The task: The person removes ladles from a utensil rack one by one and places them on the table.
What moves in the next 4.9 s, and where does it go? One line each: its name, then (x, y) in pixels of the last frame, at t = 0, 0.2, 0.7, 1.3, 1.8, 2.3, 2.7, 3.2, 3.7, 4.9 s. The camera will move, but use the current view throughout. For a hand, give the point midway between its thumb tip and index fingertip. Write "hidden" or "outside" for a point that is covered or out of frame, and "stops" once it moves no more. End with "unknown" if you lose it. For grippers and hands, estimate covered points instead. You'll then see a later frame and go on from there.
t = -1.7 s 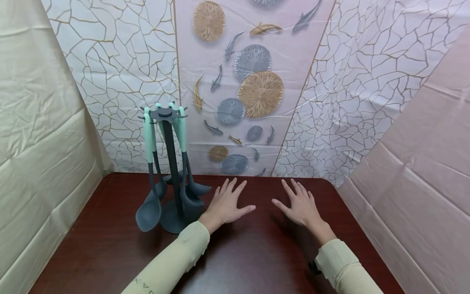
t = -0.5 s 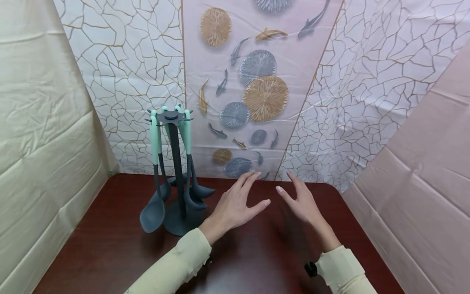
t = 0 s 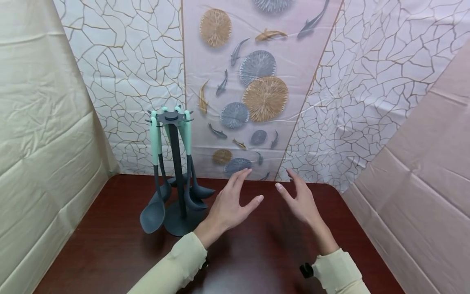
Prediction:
left hand: (262, 183) (256, 183) (234, 178) (209, 168) (189, 163) (185, 163) (181, 160) (185, 166) (189, 170) (189, 172)
right hand: (287, 176) (284, 177) (274, 175) (264, 171) (255, 167) (247, 166) (240, 166) (228, 166) (214, 167) (200, 167)

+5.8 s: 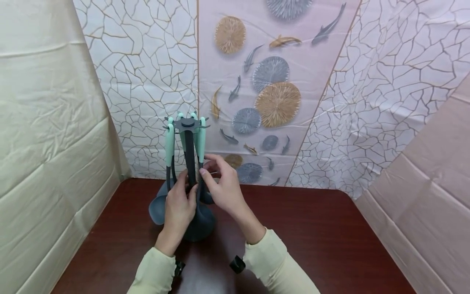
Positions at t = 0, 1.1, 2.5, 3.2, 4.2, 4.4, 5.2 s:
dark gray ladle with mint green handle: (201, 176) (204, 176) (210, 174) (210, 173) (215, 171) (217, 170) (224, 173)
right hand: (206, 163) (207, 165) (212, 164) (212, 163) (218, 161) (221, 161) (227, 164)

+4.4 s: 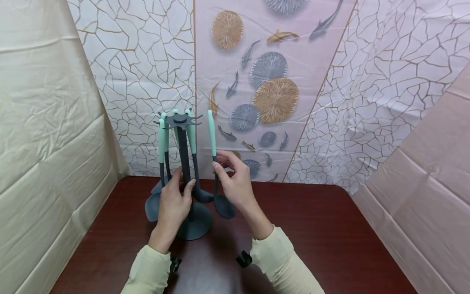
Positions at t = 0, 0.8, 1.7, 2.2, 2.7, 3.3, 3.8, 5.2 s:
dark gray ladle with mint green handle: (215, 167) (223, 170) (238, 173) (245, 174) (251, 174) (256, 175) (260, 175) (278, 176)
right hand: (219, 158) (226, 161) (239, 165) (246, 168) (249, 170) (253, 171) (257, 170) (273, 173)

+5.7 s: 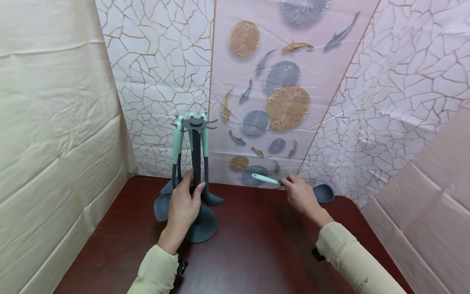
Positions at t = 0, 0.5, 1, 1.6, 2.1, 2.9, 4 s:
dark gray ladle with mint green handle: (290, 185) (288, 188) (287, 191) (290, 195) (289, 197) stops
right hand: (285, 184) (282, 187) (281, 189) (285, 193) (284, 195) stops

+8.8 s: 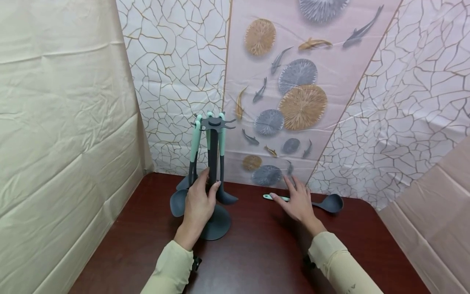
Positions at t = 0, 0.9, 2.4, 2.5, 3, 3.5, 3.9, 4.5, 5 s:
right hand: (283, 185) (263, 171) (246, 162) (245, 162) (241, 161) (235, 156) (231, 153) (230, 145) (229, 142)

